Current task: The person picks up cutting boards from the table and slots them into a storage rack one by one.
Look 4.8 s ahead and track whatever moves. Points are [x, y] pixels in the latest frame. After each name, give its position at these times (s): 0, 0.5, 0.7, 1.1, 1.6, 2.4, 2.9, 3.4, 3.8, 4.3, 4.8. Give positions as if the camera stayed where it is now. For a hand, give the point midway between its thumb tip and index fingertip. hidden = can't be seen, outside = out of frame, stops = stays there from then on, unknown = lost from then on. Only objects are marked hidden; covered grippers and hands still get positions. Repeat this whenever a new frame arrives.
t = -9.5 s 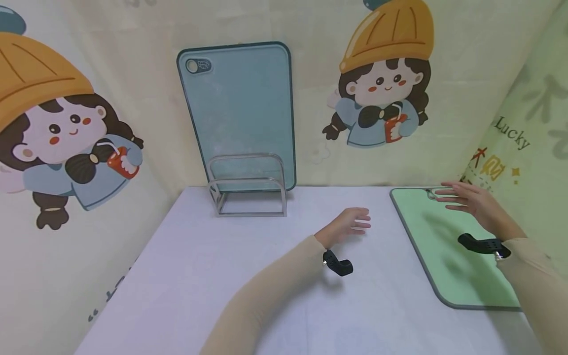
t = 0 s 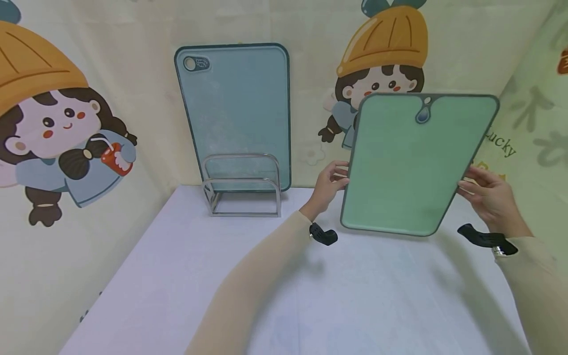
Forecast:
green cutting board: [413, 168] [393, 159] [388, 157] [373, 151] [359, 147] [341, 143] [328, 140] [316, 139] [304, 138] [292, 138] [283, 137]
left hand: [352, 171] [334, 164] [329, 162] [315, 157] [303, 154] [288, 149] [277, 147] [265, 145] [256, 145] [245, 144] [235, 144]
right hand: [469, 174] [447, 165] [441, 162] [424, 155] [408, 151] [390, 146] [376, 142] [366, 140] [354, 141] [342, 140] [331, 140]

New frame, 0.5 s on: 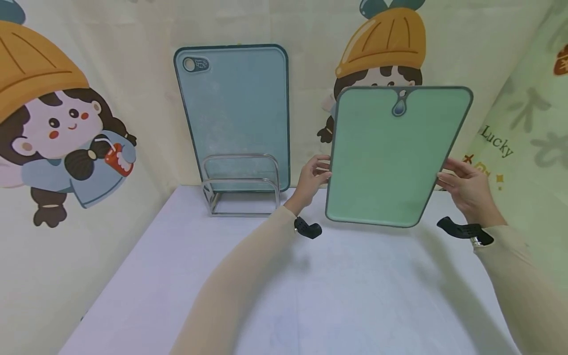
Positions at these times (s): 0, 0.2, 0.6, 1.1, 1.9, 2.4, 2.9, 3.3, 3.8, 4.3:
green cutting board: [391, 160] [386, 157] [371, 151] [357, 148] [340, 143] [327, 141] [315, 139] [303, 138] [291, 138] [282, 138]
left hand: [333, 165] [328, 162] [314, 158] [302, 154] [287, 150] [276, 147] [265, 145] [255, 146] [244, 145] [235, 145]
right hand: [445, 165] [439, 162] [422, 156] [406, 151] [389, 146] [375, 143] [364, 141] [352, 142] [340, 141] [330, 140]

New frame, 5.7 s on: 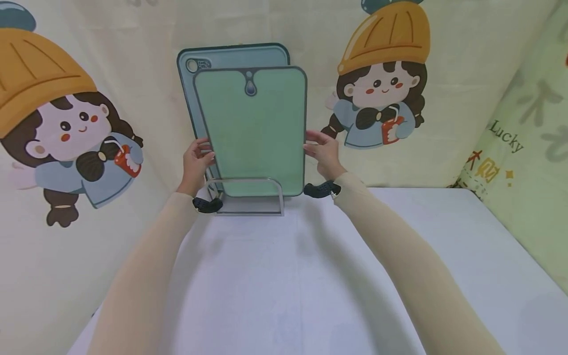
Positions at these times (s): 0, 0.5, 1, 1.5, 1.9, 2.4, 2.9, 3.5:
green cutting board: [255, 136] [246, 137] [241, 140] [237, 142] stops
left hand: [210, 144] [202, 144] [198, 147] stops
right hand: [304, 137] [296, 138] [289, 141] [285, 142] stops

